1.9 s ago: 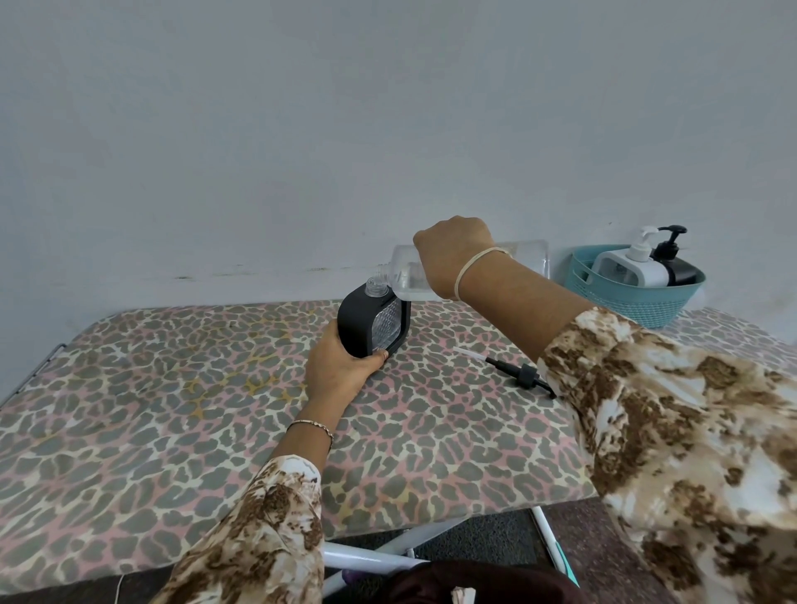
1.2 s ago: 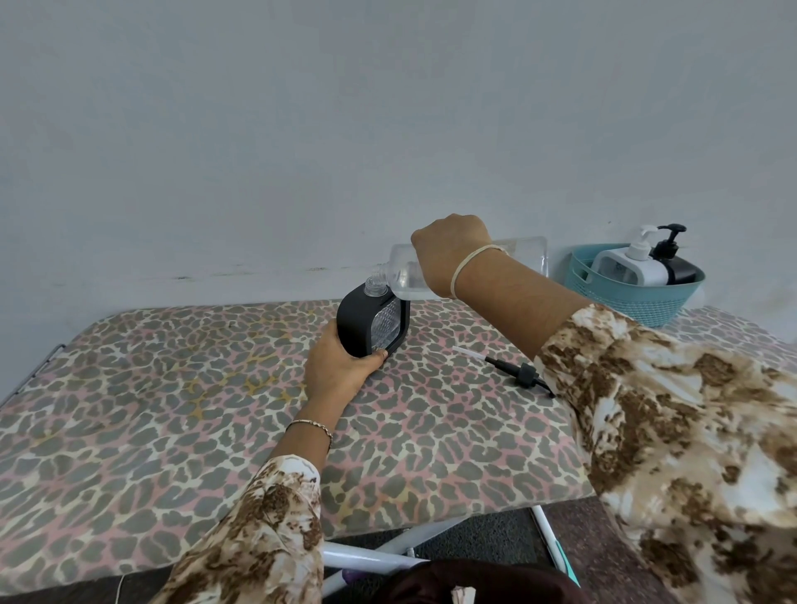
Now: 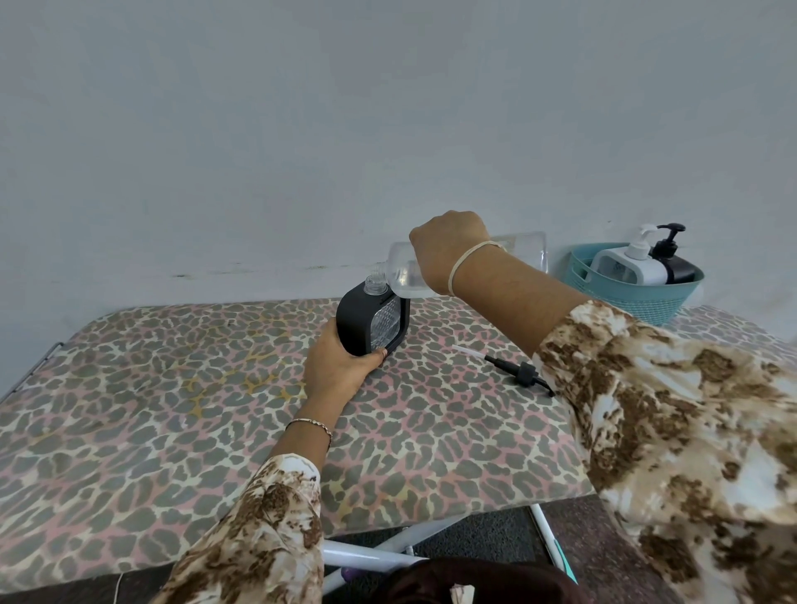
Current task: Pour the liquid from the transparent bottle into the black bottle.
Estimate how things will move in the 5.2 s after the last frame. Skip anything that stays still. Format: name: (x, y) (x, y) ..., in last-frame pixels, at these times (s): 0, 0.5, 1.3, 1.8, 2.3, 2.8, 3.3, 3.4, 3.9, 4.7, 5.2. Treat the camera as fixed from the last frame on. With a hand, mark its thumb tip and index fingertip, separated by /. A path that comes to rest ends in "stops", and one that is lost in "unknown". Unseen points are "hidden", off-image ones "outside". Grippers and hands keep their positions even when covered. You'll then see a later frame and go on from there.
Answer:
black square bottle with clear window: (374, 320) (373, 320) (373, 320) (373, 320) (373, 320) (373, 320) (373, 320) (373, 321) (374, 320) (385, 323) (395, 325)
tall transparent bottle: (466, 264) (466, 263) (467, 261) (466, 259) (465, 259) (464, 258) (463, 257) (463, 257) (466, 265) (475, 281) (475, 279)
left hand: (387, 351)/(351, 321) (387, 351)/(351, 320) (387, 351)/(351, 320) (388, 350)/(351, 320) (386, 351)/(351, 321) (387, 350)/(351, 320) (386, 351)/(351, 319) (386, 351)/(351, 319) (388, 349)/(349, 322) (389, 347)/(358, 319) (387, 345)/(355, 303)
right hand: (438, 252)/(429, 247) (436, 251)/(426, 248) (433, 251)/(427, 246) (434, 248)/(428, 246) (434, 250)/(426, 245) (433, 250)/(424, 243) (433, 251)/(424, 243) (433, 251)/(424, 243) (443, 255)/(431, 250) (454, 289)/(470, 255) (456, 287)/(484, 260)

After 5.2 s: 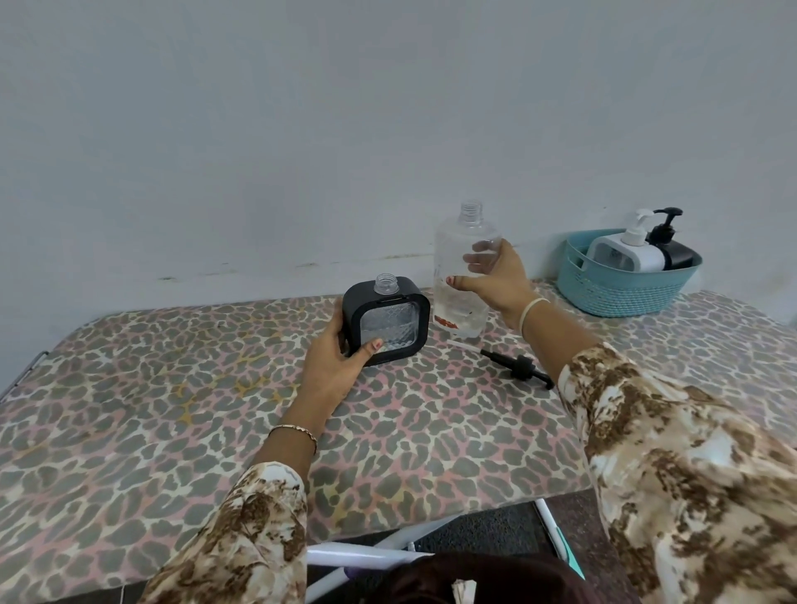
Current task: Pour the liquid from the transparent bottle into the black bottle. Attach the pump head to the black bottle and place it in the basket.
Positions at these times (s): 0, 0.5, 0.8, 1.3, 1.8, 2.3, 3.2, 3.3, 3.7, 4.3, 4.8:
black square bottle with clear window: (387, 321) (399, 326) stops
black pump head with short tube: (522, 367) (522, 367) (522, 367) (537, 360) (496, 254) (429, 244) (405, 274) stops
left hand: (380, 342)/(346, 301) (392, 345)/(359, 304) (393, 347)/(362, 325) (392, 347)/(362, 322) (393, 347)/(361, 322) (393, 344)/(364, 318) (396, 344)/(362, 303) (397, 344)/(364, 301) stops
right hand: (448, 281)/(477, 252) (455, 294)/(492, 258) (493, 334)/(518, 308) (511, 368)/(524, 349) (477, 264)/(477, 240) (422, 264)/(410, 230) (392, 295)/(404, 265) (385, 292)/(402, 275) (402, 273)/(395, 269) (389, 278)/(412, 270) (394, 282)/(415, 274)

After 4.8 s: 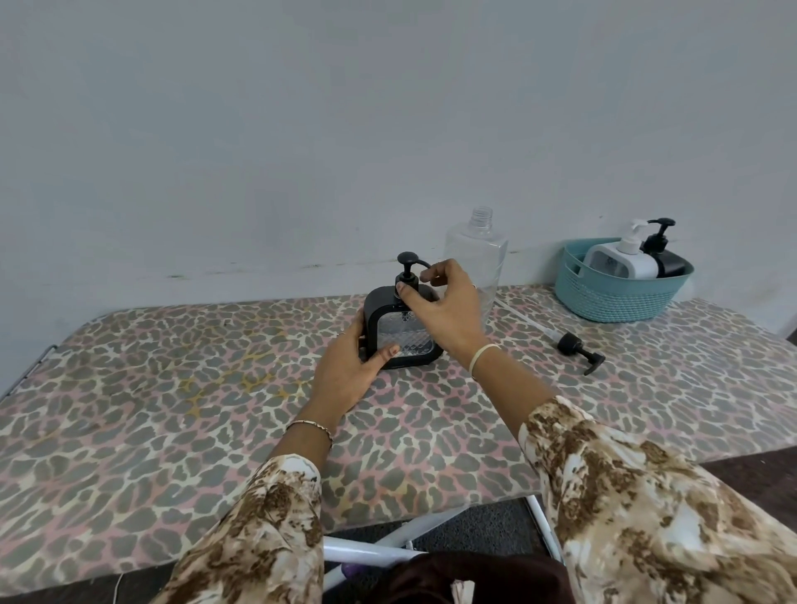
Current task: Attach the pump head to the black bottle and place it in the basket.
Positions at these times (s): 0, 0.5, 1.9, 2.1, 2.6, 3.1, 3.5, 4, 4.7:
black square bottle with clear window: (403, 329) (404, 328) (403, 331) (399, 333) (399, 333) (397, 333) (396, 334) (423, 330) (560, 306)
black pump head with short tube: (407, 275) (407, 275) (408, 276) (408, 275) (408, 276) (409, 275) (408, 276) (425, 287) (573, 250)
left hand: (399, 341)/(373, 299) (399, 341)/(372, 302) (405, 349)/(372, 322) (408, 353)/(373, 333) (409, 354)/(380, 336) (410, 354)/(379, 339) (414, 354)/(383, 337) (424, 388)/(413, 360) (564, 344)/(529, 298)
right hand: (399, 283)/(419, 276) (396, 280)/(407, 269) (399, 278)/(407, 270) (392, 278)/(410, 273) (388, 281)/(390, 274) (391, 280)/(410, 273) (392, 281)/(410, 271) (387, 336)/(429, 313) (550, 297)/(566, 279)

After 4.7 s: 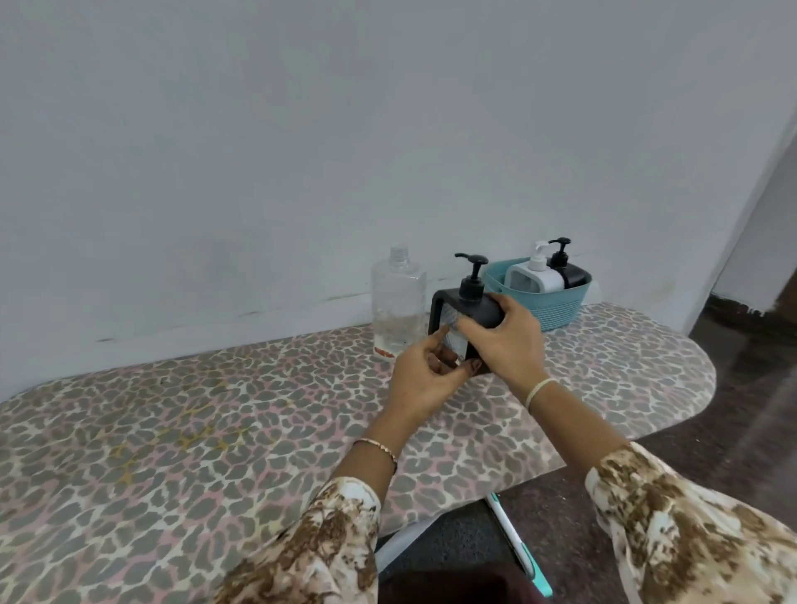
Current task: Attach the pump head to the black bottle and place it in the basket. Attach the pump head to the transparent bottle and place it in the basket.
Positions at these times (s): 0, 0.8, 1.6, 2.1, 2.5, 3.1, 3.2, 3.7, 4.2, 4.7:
black square bottle with clear window: (466, 326) (528, 254) (517, 283) stops
black pump head with short tube: (472, 276) (532, 212) (516, 255) (519, 262) stops
black pump head with long tube: (497, 359) (497, 359) (497, 359) (497, 359) (497, 359) (507, 346) (510, 336) (534, 225) (501, 114) (461, 116)
left hand: (477, 360)/(448, 321) (517, 268)/(502, 226) (496, 292)/(506, 260) (496, 302)/(495, 268) (469, 348)/(463, 317) (458, 374)/(460, 363) (453, 372)/(457, 357) (409, 311)/(399, 297) (426, 290)/(369, 253) (427, 292)/(376, 256)
right hand: (459, 319)/(472, 302) (525, 244)/(539, 224) (511, 278)/(533, 271) (525, 277)/(534, 274) (500, 345)/(514, 344) (504, 353)/(518, 344) (508, 341)/(523, 339) (533, 222)/(547, 219) (509, 100)/(507, 107) (465, 103)/(466, 105)

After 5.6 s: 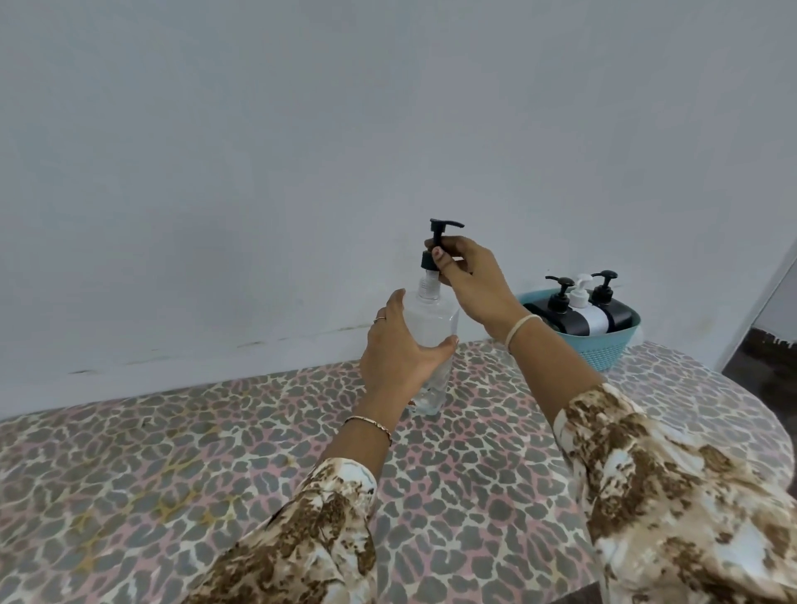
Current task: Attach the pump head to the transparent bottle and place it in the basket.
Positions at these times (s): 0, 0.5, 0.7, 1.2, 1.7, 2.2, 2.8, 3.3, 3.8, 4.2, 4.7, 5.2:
tall transparent bottle: (430, 340) (428, 343) (428, 344) (427, 343) (423, 341) (424, 341) (427, 340) (429, 339) (427, 340) (429, 342) (435, 352) (485, 313)
black pump head with long tube: (433, 254) (430, 274) (428, 279) (425, 287) (427, 294) (430, 285) (429, 289) (430, 289) (431, 292) (433, 292) (444, 316) (488, 270)
left hand: (458, 335)/(400, 288) (451, 340)/(407, 288) (451, 341)/(418, 286) (459, 316)/(410, 280) (456, 329)/(415, 284) (456, 326)/(416, 286) (461, 319)/(419, 285) (459, 321)/(417, 281) (455, 322)/(419, 283) (455, 328)/(421, 284) (425, 343)/(431, 298) (505, 300)/(467, 284)
right hand: (437, 250)/(426, 245) (413, 285)/(438, 274) (421, 277)/(424, 262) (424, 288)/(423, 270) (426, 295)/(425, 284) (421, 282)/(433, 270) (422, 287)/(430, 269) (431, 288)/(429, 272) (430, 290)/(429, 283) (426, 291)/(434, 278) (437, 311)/(453, 295) (479, 262)/(506, 274)

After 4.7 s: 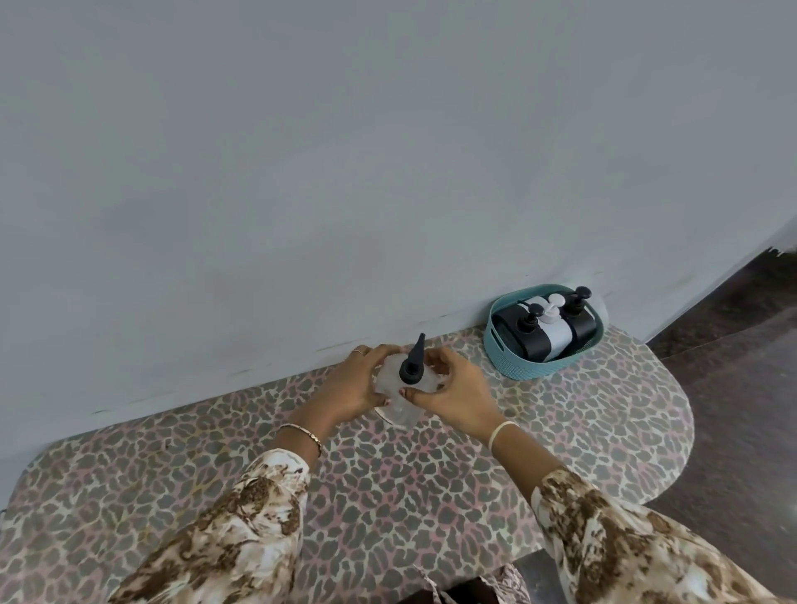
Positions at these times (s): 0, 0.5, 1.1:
tall transparent bottle: (405, 390) (456, 345) (471, 327)
black pump head with long tube: (412, 366) (459, 311) (481, 304)
left hand: (393, 399)/(401, 346) (468, 358)/(435, 334) (474, 349)/(452, 317)
right hand: (400, 390)/(419, 356) (445, 332)/(477, 314) (472, 337)/(474, 303)

